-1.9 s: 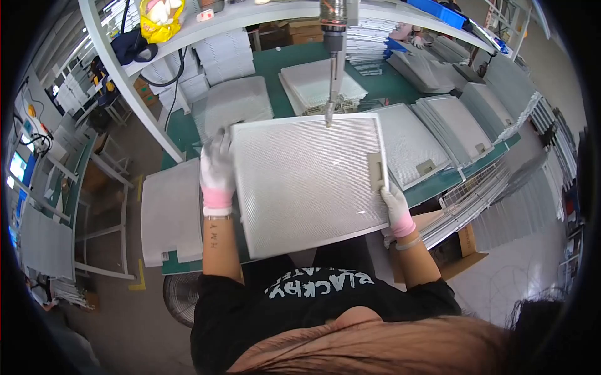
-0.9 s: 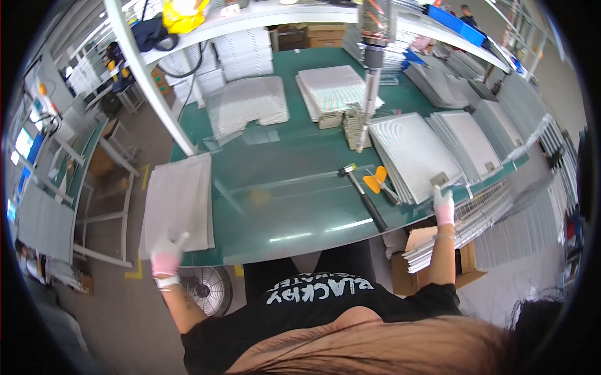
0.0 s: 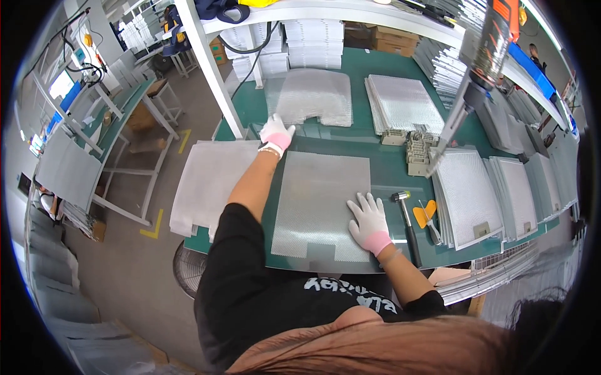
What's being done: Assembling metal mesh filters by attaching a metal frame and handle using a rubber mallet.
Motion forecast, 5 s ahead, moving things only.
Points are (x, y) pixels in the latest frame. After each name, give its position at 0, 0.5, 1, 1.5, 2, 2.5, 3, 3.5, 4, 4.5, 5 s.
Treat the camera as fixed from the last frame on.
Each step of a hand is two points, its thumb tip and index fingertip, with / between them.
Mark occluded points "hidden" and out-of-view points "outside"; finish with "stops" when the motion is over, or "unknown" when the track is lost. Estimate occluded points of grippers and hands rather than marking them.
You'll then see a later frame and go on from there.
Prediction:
notched mesh sheet: (314, 96) (316, 95) (310, 83) (323, 174) (327, 202) (326, 207) (328, 208) (330, 203) stops
coarse notched mesh sheet: (405, 103) (405, 103) (405, 103) (405, 103) (405, 103) (405, 103) (405, 103) (405, 103) (407, 104) (341, 124) (338, 190)
left hand: (291, 125)/(276, 118) (282, 108)/(265, 104) (269, 94)/(271, 83) (268, 182)/(268, 159) (299, 237)/(278, 213) (299, 237)/(277, 213) (296, 235)/(278, 210) (299, 232)/(293, 208) (298, 232)/(292, 208) (322, 235)/(300, 201) (302, 222)/(283, 199)
right hand: (353, 222)/(352, 201) (354, 223)/(354, 201) (352, 222)/(351, 202) (367, 210)/(365, 193) (372, 234)/(385, 206) (368, 234)/(374, 216) (370, 234)/(374, 218) (395, 127)/(412, 124) (403, 113)/(421, 108) (368, 219)/(401, 184) (384, 223)/(403, 191)

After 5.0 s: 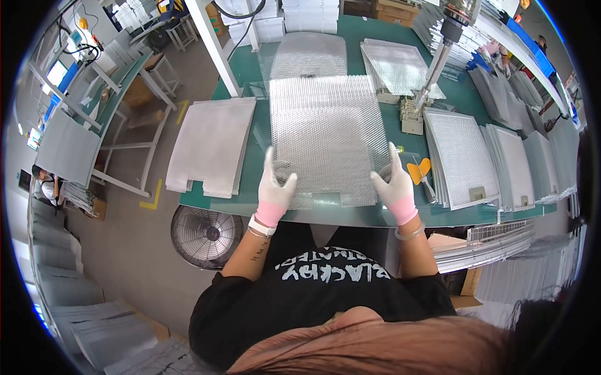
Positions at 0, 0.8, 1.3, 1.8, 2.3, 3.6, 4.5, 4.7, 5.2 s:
coarse notched mesh sheet: (328, 139) (323, 149) (323, 154) (324, 154) (324, 166) (323, 176) (314, 178) (315, 178) (318, 182)
grey plastic handle: hidden hidden hidden hidden (410, 119) (328, 233) (319, 238) (316, 240) (315, 244)
left hand: (293, 172)/(274, 150) (293, 176)/(276, 153) (301, 184)/(283, 160) (299, 182)/(284, 155) (304, 217)/(302, 191) (300, 232)/(309, 233) (276, 227)/(288, 234) (279, 225)/(289, 236) (288, 237)/(300, 238)
right hand: (375, 174)/(394, 143) (362, 176)/(376, 153) (360, 181)/(372, 161) (362, 182)/(368, 166) (414, 125)/(412, 119) (334, 232)/(327, 235) (327, 238)/(325, 242) (322, 240)/(320, 243) (318, 246)/(315, 243)

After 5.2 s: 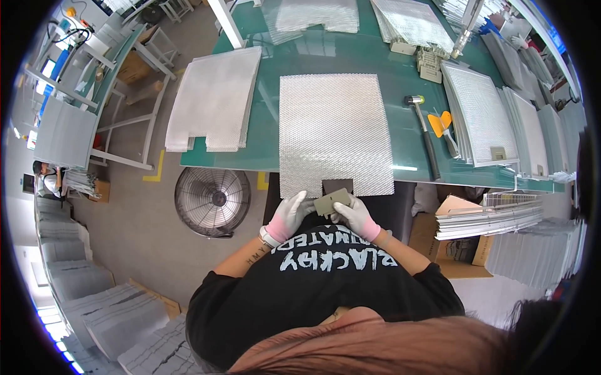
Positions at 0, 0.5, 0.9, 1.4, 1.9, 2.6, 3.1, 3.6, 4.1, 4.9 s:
coarse notched mesh sheet: (334, 132) (336, 130) (337, 129) (332, 128) (329, 129) (329, 124) (349, 147) (354, 135) (351, 110) (351, 110)
grey plastic handle: (332, 202) (342, 196) (344, 196) (346, 192) (340, 190) (342, 187) (378, 202) (368, 181) (353, 152) (353, 152)
bent metal frame strip: hidden hidden hidden hidden hidden hidden hidden hidden (482, 217) (391, 187)
left hand: (303, 195)/(315, 196) (310, 194)/(316, 194) (311, 194)/(317, 193) (316, 190)/(329, 189) (335, 193)/(341, 189) (333, 207)/(341, 203) (377, 188)/(385, 162) (365, 165)/(377, 145) (357, 228)/(363, 224) (329, 169)/(350, 174)
right hand: (335, 204)/(331, 201) (348, 197)/(341, 200) (347, 197)/(343, 199) (347, 194)/(346, 193) (354, 184)/(351, 184) (346, 193)/(335, 201) (387, 189)/(380, 187) (367, 193)/(363, 190) (434, 217)/(431, 213) (417, 201)/(398, 195)

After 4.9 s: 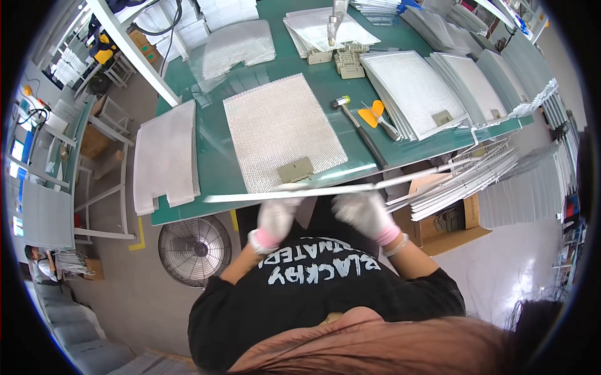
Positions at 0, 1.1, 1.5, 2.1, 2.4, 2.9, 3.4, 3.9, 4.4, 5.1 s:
coarse notched mesh sheet: (282, 132) (278, 142) (263, 108) (271, 116) (270, 117) (270, 85) (205, 22) (250, 30) (258, 83) (261, 127)
grey plastic handle: (296, 171) (268, 189) (264, 144) (279, 154) (279, 154) (285, 148) (230, 133) (266, 118) (264, 153) (257, 169)
bent metal frame strip: (338, 190) (342, 172) (332, 167) (344, 173) (346, 174) (356, 174) (339, 149) (344, 89) (339, 106) (329, 121)
left hand: (272, 193)/(294, 191) (310, 189)/(322, 183) (304, 128)/(310, 126) (307, 157)/(323, 151) (225, 162)/(223, 150) (226, 166)/(205, 143) (149, 168)/(150, 157) (212, 140)/(204, 126) (184, 115)/(184, 109) (164, 132)/(164, 116)
right hand: (371, 195)/(351, 195) (338, 186)/(341, 167) (335, 180)/(332, 160) (319, 133)/(319, 131) (323, 136)/(321, 133) (340, 135)/(335, 125) (322, 85)/(326, 91) (328, 99)/(325, 85) (327, 69)/(333, 73) (332, 67)/(325, 58)

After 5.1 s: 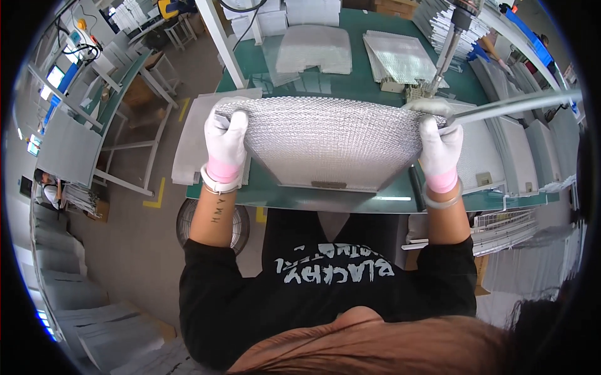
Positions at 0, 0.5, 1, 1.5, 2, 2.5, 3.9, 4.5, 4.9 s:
coarse notched mesh sheet: (331, 141) (334, 241) (332, 240) (335, 214) (339, 144) (339, 230) (332, 124) (328, 168) (331, 145)
grey plastic handle: (329, 185) (329, 186) (329, 186) (337, 174) (333, 177) (330, 179) (331, 174) hidden hidden
bent metal frame strip: (408, 165) (402, 205) (398, 204) (403, 185) (422, 141) (402, 188) (404, 144) (437, 153) (430, 146)
left hand: (240, 117)/(245, 101) (293, 210)/(307, 198) (312, 192)/(325, 185) (290, 175)/(309, 180) (265, 152)/(253, 136) (295, 216)/(308, 202) (295, 180)/(277, 167) (260, 173)/(260, 173) (248, 147)/(250, 133)
right hand: (423, 117)/(419, 105) (430, 277)/(419, 252) (433, 278)/(418, 250) (433, 218)/(422, 209) (432, 128)/(423, 124) (438, 237)/(425, 224) (415, 91)/(411, 100) (441, 159)/(422, 161) (436, 147)/(423, 143)

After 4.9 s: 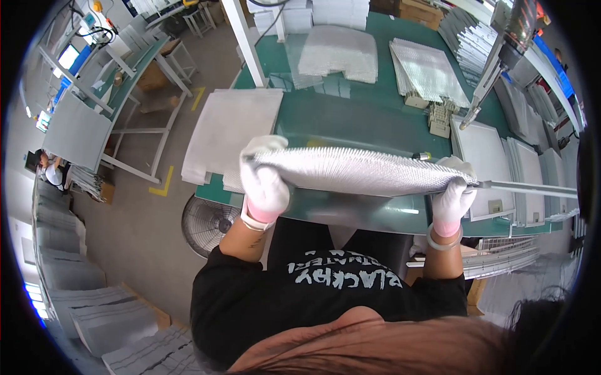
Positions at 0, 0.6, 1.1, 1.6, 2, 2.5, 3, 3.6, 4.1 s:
coarse notched mesh sheet: (357, 171) (374, 158) (379, 159) (368, 173) (363, 172) (360, 166) (358, 170) (359, 173) (358, 175)
grey plastic handle: hidden (361, 200) (368, 205) (363, 212) (353, 215) stops
bent metal frame strip: (455, 185) (441, 181) (447, 182) (437, 203) (433, 206) (431, 204) (427, 206) (432, 207) (431, 210)
left hand: (269, 165)/(271, 148) (301, 127)/(303, 118) (303, 125)/(301, 112) (307, 138)/(297, 116) (310, 120)/(273, 99) (291, 114)/(270, 90) (293, 122)/(277, 107) (285, 123)/(271, 108) (281, 126)/(273, 112)
right hand: (459, 182)/(446, 174) (450, 148)/(486, 127) (460, 158)/(462, 119) (425, 163)/(404, 140) (422, 160)/(388, 131) (421, 149)/(385, 120) (409, 152)/(385, 131) (407, 155)/(386, 133) (405, 157)/(386, 139)

